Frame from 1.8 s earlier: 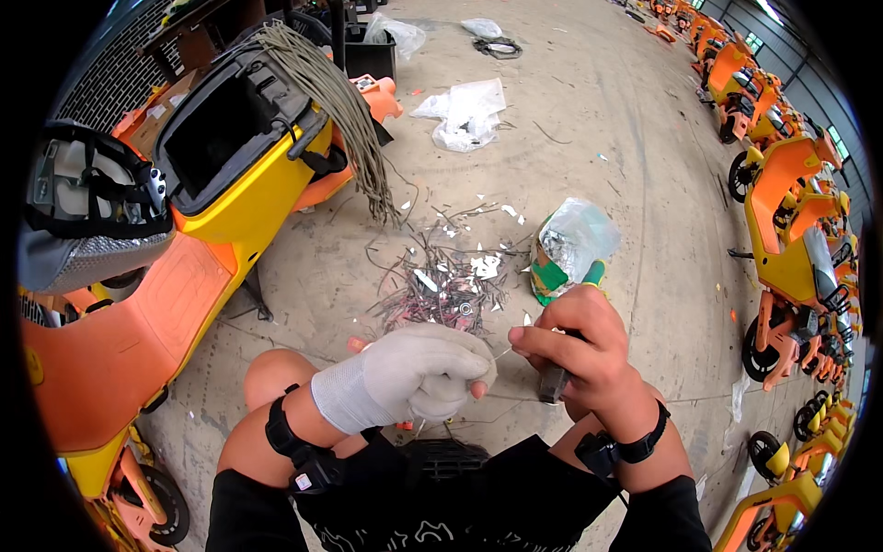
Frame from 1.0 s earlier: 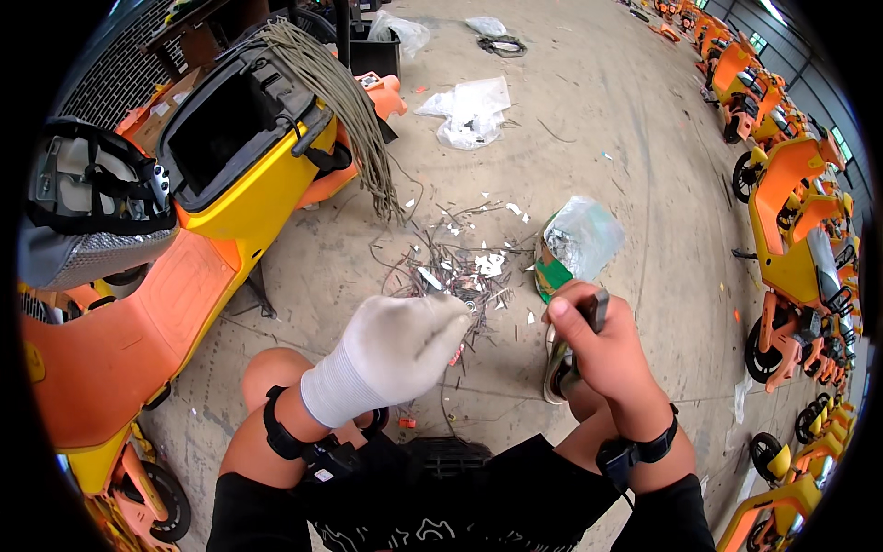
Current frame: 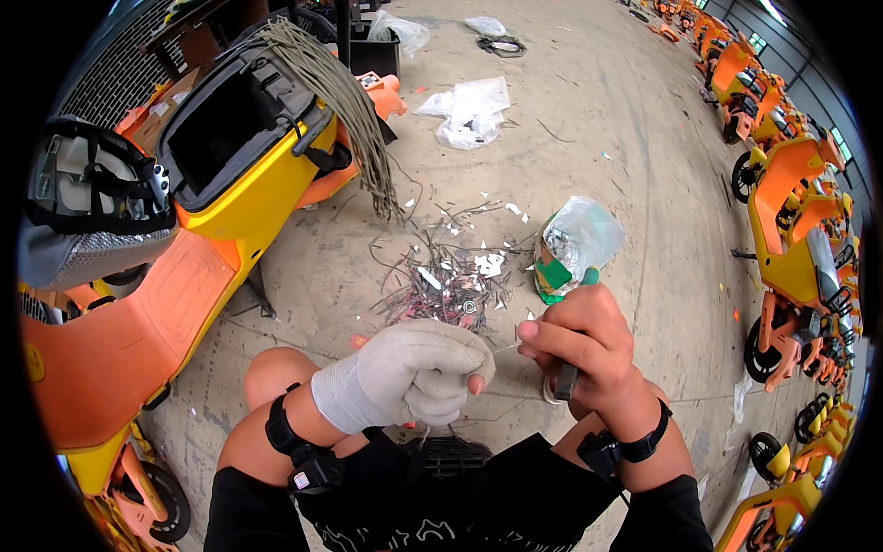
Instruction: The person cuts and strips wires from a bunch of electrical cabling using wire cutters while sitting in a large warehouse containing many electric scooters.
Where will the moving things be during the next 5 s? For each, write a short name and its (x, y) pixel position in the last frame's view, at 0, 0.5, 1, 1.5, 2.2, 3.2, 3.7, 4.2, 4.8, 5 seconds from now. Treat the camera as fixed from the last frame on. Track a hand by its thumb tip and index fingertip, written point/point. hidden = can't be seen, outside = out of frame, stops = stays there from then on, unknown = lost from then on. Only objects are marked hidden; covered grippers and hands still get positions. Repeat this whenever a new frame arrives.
green and yellow pliers: (571, 356) (574, 347) (577, 337) (571, 363) (556, 357) (554, 340) (542, 346) (549, 343) stops
thin pale wire: (505, 348) (512, 353) (508, 315) (510, 350) (505, 341) (504, 333) (499, 310) (499, 332) (494, 308) (498, 325)
left hand: (471, 362)/(470, 387) (483, 362)/(482, 375) (468, 337)/(463, 335) (475, 362)/(477, 384) (470, 356)/(467, 356) (500, 345)/(508, 354) (481, 325)/(482, 325) (488, 342)/(497, 360) (472, 317)/(479, 335) (475, 327)/(483, 353)
right hand: (528, 353)/(523, 333) (527, 341)/(532, 336) (547, 299)/(543, 316) (533, 345)/(531, 332) (527, 316)/(523, 341) (510, 326)/(509, 330) (513, 303)/(499, 315) (507, 330)/(500, 331) (514, 314)/(504, 315) (514, 330)/(501, 312)

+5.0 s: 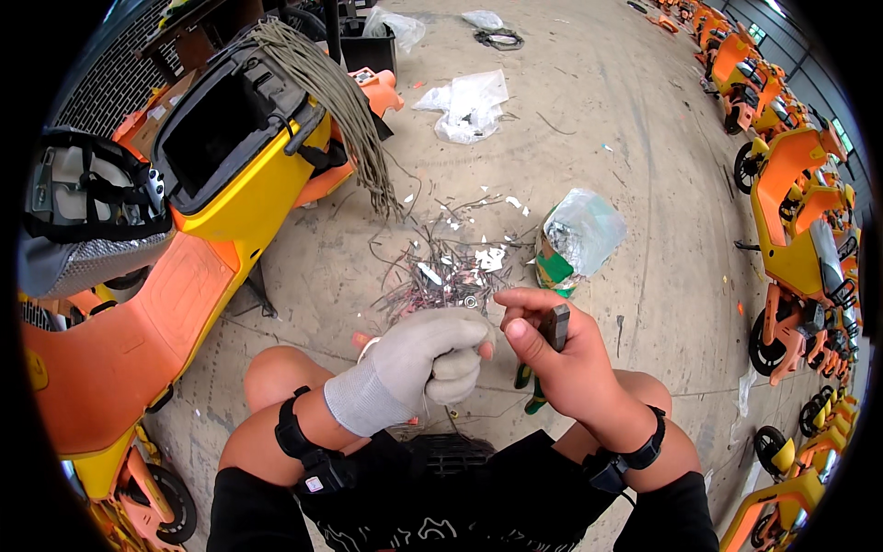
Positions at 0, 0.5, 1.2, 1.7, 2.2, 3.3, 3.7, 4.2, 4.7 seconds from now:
thin pale wire: (494, 323) (496, 337) (511, 306) (503, 333) (501, 306) (528, 299) (499, 331) (516, 295) (504, 337)
left hand: (471, 325)/(479, 352) (486, 341)/(491, 366) (475, 320)/(486, 343) (485, 353)/(485, 343) (486, 325)/(494, 348) (488, 336)/(494, 352) (497, 352)/(498, 367) (485, 336)/(485, 342) (493, 347)/(494, 362)
right hand: (511, 328)/(498, 310) (502, 340)/(502, 339) (514, 313)/(508, 322) (514, 315)/(518, 338) (512, 317)/(502, 317) (526, 303)/(510, 298) (504, 328)/(504, 326) (514, 305)/(503, 308) (511, 320)/(509, 324)

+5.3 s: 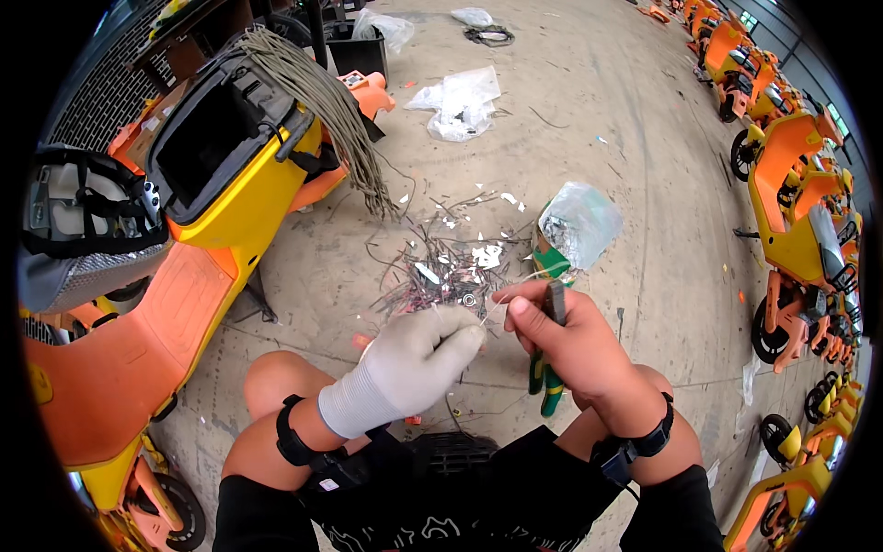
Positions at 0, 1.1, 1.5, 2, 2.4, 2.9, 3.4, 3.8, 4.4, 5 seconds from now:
green and yellow pliers: (550, 338) (568, 323) (581, 309) (536, 322) (522, 309) (530, 316) (561, 314) (552, 312) (560, 320) (555, 347)
thin pale wire: (508, 295) (512, 304) (544, 272) (486, 310) hidden hidden hidden hidden hidden hidden
left hand: (477, 333)/(472, 341) (464, 345)/(466, 339) (448, 319)/(445, 316) (479, 327)/(489, 334) (396, 242)/(417, 251) (256, 380)/(266, 379) (323, 425)/(326, 428) (327, 431)/(327, 431) (293, 452)/(294, 449) (398, 403)/(389, 326)
right hand: (513, 299)/(500, 307) (540, 273)/(546, 303) (562, 251)/(562, 278) (491, 309)/(492, 319) (479, 272)/(474, 265) (508, 264)/(499, 264) (542, 259)/(538, 260) (528, 259)/(526, 261) (545, 263)/(538, 263) (563, 262)/(523, 276)

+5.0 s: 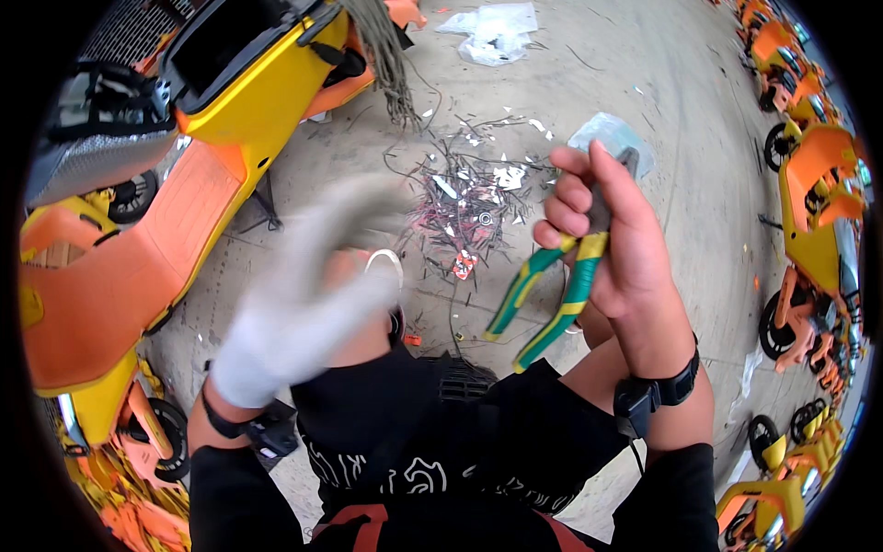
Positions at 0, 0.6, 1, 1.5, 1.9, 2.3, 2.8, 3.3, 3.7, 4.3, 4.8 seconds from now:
green and yellow pliers: (582, 241) (627, 235) (676, 236) (672, 241) (659, 229) (613, 224) (552, 216) (547, 227) (548, 235) stops
red wire with grey sheath: (451, 315) (451, 315) (435, 320) (470, 255) (445, 187) (459, 138) (528, 128) (523, 181) (525, 199) (526, 210) (525, 210)
left hand: (391, 274)/(392, 185) (529, 263)/(535, 272) (450, 361)/(451, 361) (487, 283)/(483, 279) (448, 200)/(447, 202) (445, 166)/(457, 158) (498, 157)/(508, 161) (501, 190)/(508, 198) (511, 205)/(512, 224) (509, 213)/(511, 228) (507, 215)/(507, 230)
right hand: (597, 143)/(551, 155) (630, 191)/(613, 181) (691, 195)/(664, 183) (678, 202)/(659, 194) (664, 195)/(645, 183) (592, 197)/(578, 183) (524, 235)/(519, 187) (519, 245)/(514, 215) (518, 256)/(516, 231) (522, 264)/(524, 231) (519, 256)/(530, 221)

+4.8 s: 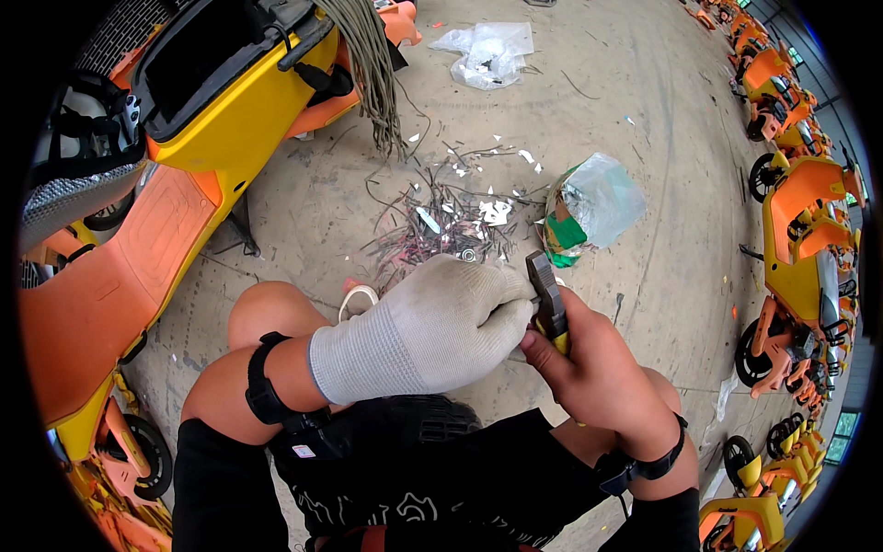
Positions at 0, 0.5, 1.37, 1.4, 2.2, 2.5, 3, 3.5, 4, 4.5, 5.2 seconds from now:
green and yellow pliers: (553, 324) (553, 335) (541, 376) (542, 377) (533, 334) (525, 348) (552, 365) (580, 363) (555, 339) (554, 300) (561, 292)
red wire with grey sheath: (534, 302) (532, 310) (494, 350) (496, 350) (503, 317) (497, 331) (501, 335) (498, 305) (477, 278) (523, 260) (533, 256)
left hand: (516, 308)/(511, 315) (518, 324)/(513, 317) (509, 396)/(540, 349) (510, 398)/(540, 353) (524, 339)/(539, 298) (507, 352)/(537, 311) (522, 361)/(543, 313) (513, 336)/(516, 332) (511, 289)/(507, 303) (496, 270)/(511, 267) (523, 270)/(526, 248)
right hand: (521, 341)/(532, 299) (516, 342)/(521, 328) (504, 410)/(504, 410) (504, 411)/(505, 410) (517, 362)/(526, 330) (508, 376)/(520, 345) (511, 386)/(507, 383) (551, 377)/(521, 378) (515, 355)/(509, 339) (492, 310)/(512, 285) (508, 295)/(526, 278)

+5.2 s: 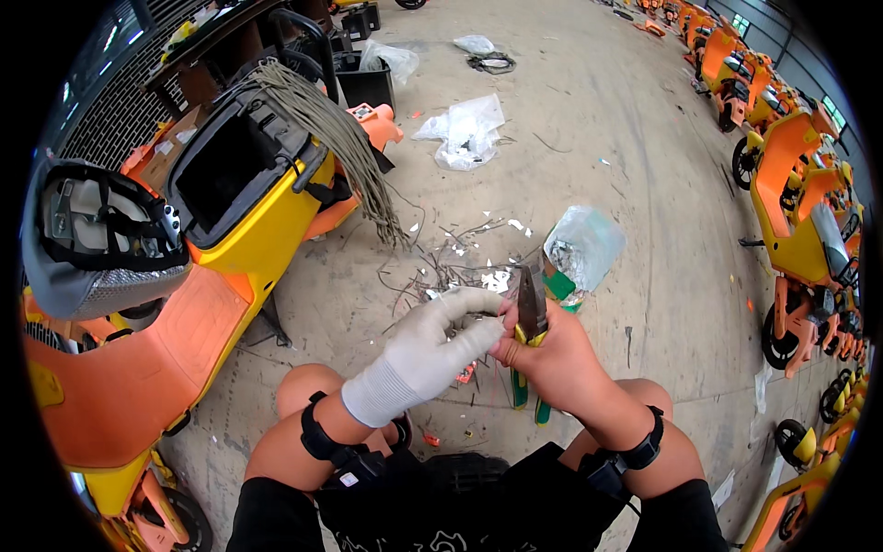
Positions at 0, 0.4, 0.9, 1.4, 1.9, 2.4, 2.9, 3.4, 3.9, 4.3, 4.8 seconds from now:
green and yellow pliers: (530, 331) (522, 337) (519, 347) (522, 343) (515, 345) (513, 342) (516, 363) (518, 375) (512, 367) (514, 372) (518, 371)
red wire with grey sheath: (502, 309) (492, 301) (488, 303) (490, 289) (498, 324) (516, 322) (502, 364) (496, 372) (505, 343) (493, 362) (494, 346)
left hand: (494, 320)/(499, 305) (473, 301)/(483, 297) (467, 312)/(484, 310) (471, 305)/(477, 307) (491, 335)/(489, 335) (493, 335)/(492, 337) (489, 356)/(489, 367) (487, 360)/(491, 376) (484, 359)/(488, 370) (481, 360)/(487, 375) (480, 357)/(485, 367)
right hand: (489, 341)/(501, 327) (483, 344)/(490, 318) (490, 355)/(489, 314) (492, 352)/(497, 320) (494, 359)/(500, 310) (496, 355)/(503, 309) (487, 384)/(490, 356) (484, 400)/(480, 378) (483, 384)/(484, 350) (482, 397)/(479, 378) (490, 392)/(478, 364)

